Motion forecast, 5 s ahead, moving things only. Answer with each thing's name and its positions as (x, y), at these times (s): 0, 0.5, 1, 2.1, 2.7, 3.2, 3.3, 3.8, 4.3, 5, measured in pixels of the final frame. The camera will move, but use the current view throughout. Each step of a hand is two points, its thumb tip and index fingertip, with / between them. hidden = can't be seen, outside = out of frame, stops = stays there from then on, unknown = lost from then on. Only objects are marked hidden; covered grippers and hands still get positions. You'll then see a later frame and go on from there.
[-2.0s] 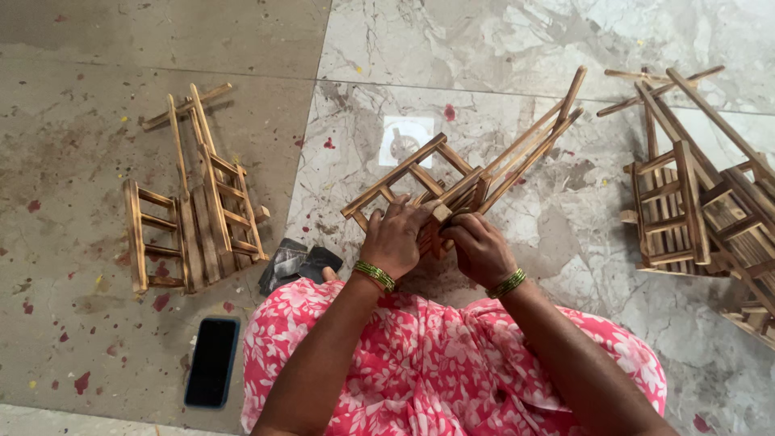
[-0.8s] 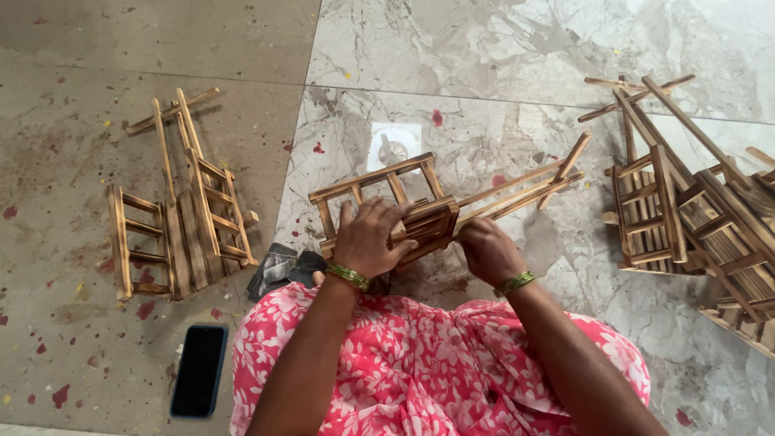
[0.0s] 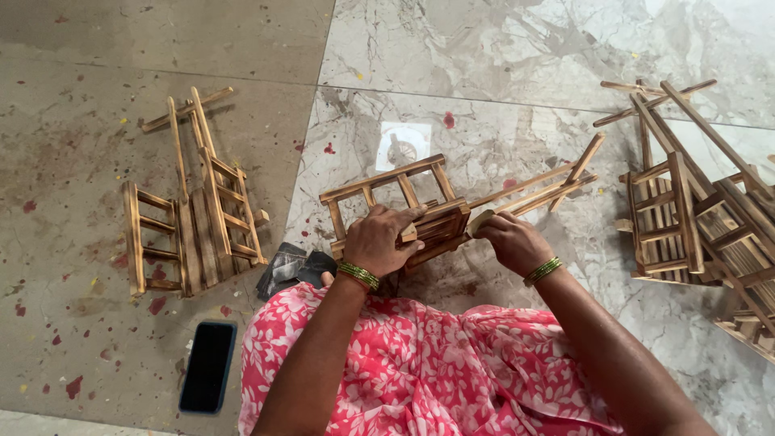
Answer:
small folded sandpaper piece: (481, 222) (483, 224) (485, 222) (522, 208) (543, 200) (530, 205) (536, 203) (520, 204) (523, 206) (481, 229)
right hand: (493, 237)/(477, 235) (491, 228)/(473, 228) (484, 220)/(483, 223) (515, 211)/(521, 212) (537, 200)/(547, 200) (522, 202)/(536, 208) (524, 200)/(537, 210) (510, 207)/(525, 214) (517, 210)/(531, 215) (477, 238)/(484, 236)

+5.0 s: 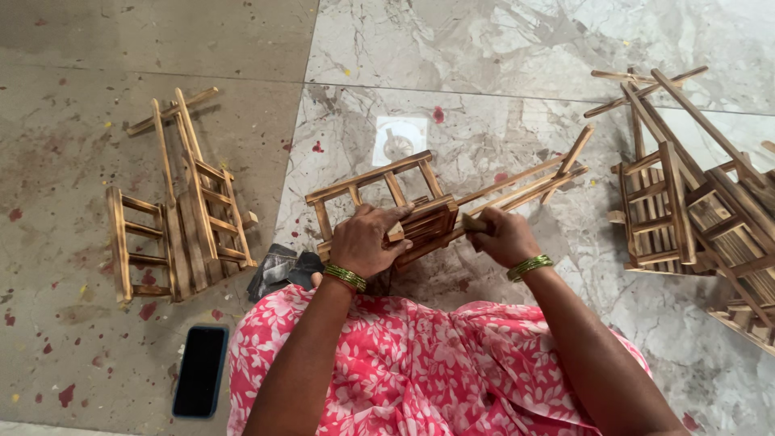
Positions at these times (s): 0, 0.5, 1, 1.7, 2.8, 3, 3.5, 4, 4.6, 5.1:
wooden toy bullock cart: (425, 214) (431, 222) (434, 219) (432, 218) (430, 218) (431, 217) (431, 217) (429, 218) (429, 196) (427, 201)
small folded sandpaper piece: (475, 224) (544, 210) (504, 216) (544, 199) (549, 197) (554, 194) (543, 193) (487, 196) (551, 180) (519, 181)
left hand: (407, 245)/(410, 208) (407, 249)/(414, 212) (412, 246)/(416, 210) (412, 245)/(415, 207) (409, 246)/(414, 207) (410, 247)/(414, 208) (411, 246)/(415, 208) (410, 246)/(413, 208) (414, 240)/(421, 210) (429, 259)/(449, 246)
right hand: (470, 233)/(477, 231) (555, 209)/(553, 209) (500, 219)/(511, 225) (538, 200)/(547, 206) (540, 203)/(553, 199) (544, 196)/(558, 200) (532, 193)/(546, 193) (486, 200)/(497, 198) (549, 177)/(557, 185) (517, 185)/(527, 189)

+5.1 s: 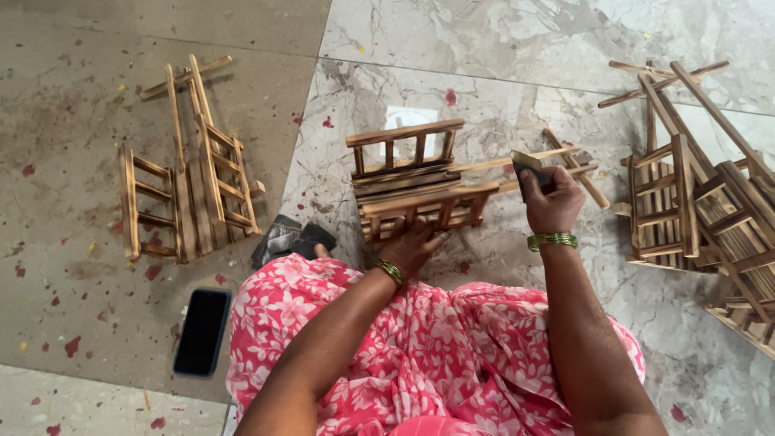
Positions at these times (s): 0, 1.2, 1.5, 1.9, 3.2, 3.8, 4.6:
wooden toy bullock cart: (434, 185) (454, 224) (453, 191) (450, 186) (463, 207) stops
small folded sandpaper piece: (527, 170) (469, 214) (499, 179) (459, 205) (452, 189) (453, 208) (456, 209)
left hand: (431, 243)/(453, 231) (401, 221)/(392, 207) (404, 200)/(390, 193) (441, 247)/(413, 215) (445, 239)/(433, 208) (447, 242)/(431, 219) (449, 241)/(434, 219)
right hand: (525, 173)/(534, 178) (476, 215)/(479, 212) (496, 188)/(503, 179) (457, 211)/(456, 205) (444, 201)/(447, 198) (450, 215)/(447, 220) (455, 208)/(450, 210)

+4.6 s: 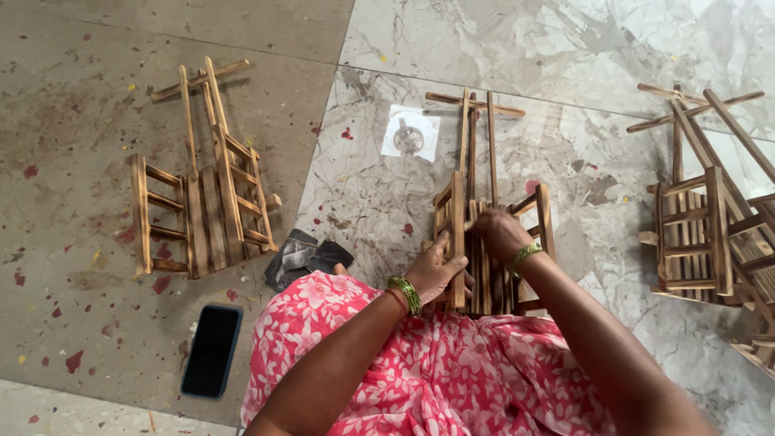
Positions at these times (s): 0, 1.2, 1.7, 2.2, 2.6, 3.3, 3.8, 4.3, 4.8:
small folded sandpaper piece: (471, 225) (471, 222) (477, 262) (468, 247) (464, 212) (463, 217) (462, 221) (477, 213) (475, 236)
right hand: (471, 224)/(464, 226) (476, 225)/(466, 229) (489, 265)/(484, 267) (462, 246)/(465, 253) (457, 225)/(453, 227) (451, 251)/(454, 255) (461, 232)/(461, 238) (475, 218)/(470, 220) (484, 242)/(485, 249)

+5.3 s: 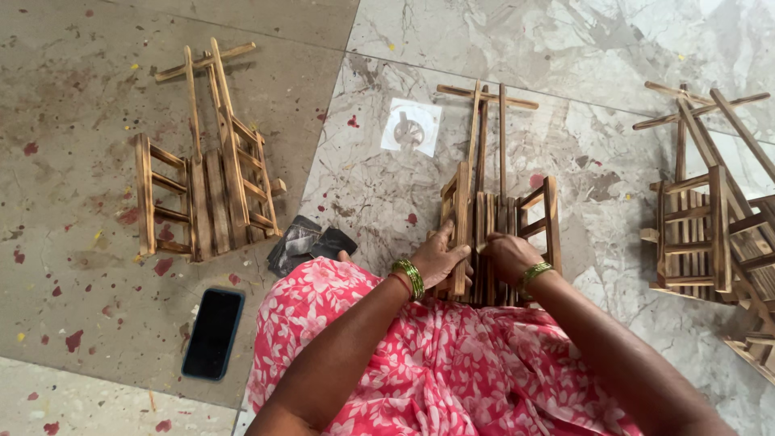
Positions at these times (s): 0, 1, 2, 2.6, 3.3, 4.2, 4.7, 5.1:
wooden toy bullock cart: (490, 217) (481, 204) (476, 197) (489, 199) stops
small folded sandpaper piece: (483, 247) (472, 197) (447, 242) hidden hidden (475, 209) (453, 232) (437, 269)
left hand: (466, 249)/(450, 225) (447, 219)/(435, 191) (438, 212)/(435, 196) (452, 219)/(444, 202) (448, 223)/(441, 202) (448, 221)/(440, 200) (445, 224)/(438, 204) (442, 224)/(435, 204)
right hand: (495, 251)/(477, 250) (487, 206)/(469, 193) (453, 249)/(440, 246) (448, 277)/(444, 275) (428, 274)/(432, 272) (476, 217)/(474, 211) (461, 235)/(463, 235) (438, 276)/(442, 272)

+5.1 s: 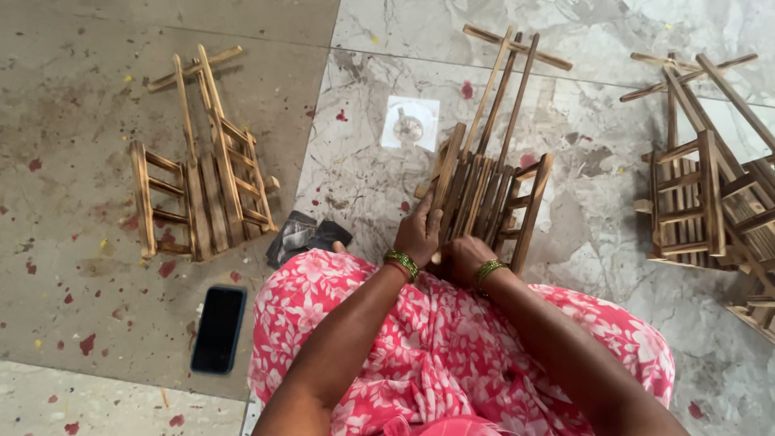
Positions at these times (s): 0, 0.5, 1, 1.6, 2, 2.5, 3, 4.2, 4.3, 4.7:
wooden toy bullock cart: (482, 182) (482, 180) (478, 186) (474, 209) stops
small folded sandpaper piece: (437, 257) (456, 185) (448, 223) (478, 188) (466, 233) (465, 246) (470, 217) (468, 200) (466, 227) (473, 209)
left hand: (438, 212)/(431, 193) (439, 211)/(432, 188) (438, 204)/(428, 188) (446, 228)/(440, 219) (449, 230)/(439, 214) (449, 229)/(443, 215) (450, 229)/(447, 223) (449, 231)/(437, 215) stops
right hand: (438, 264)/(442, 260) (446, 202)/(443, 196) (461, 232)/(447, 231) (482, 189)/(483, 188) (471, 234)/(481, 236) (477, 246)/(476, 246) (479, 220)/(476, 222) (484, 204)/(479, 198) (482, 231)/(478, 227) (487, 226)/(487, 225)

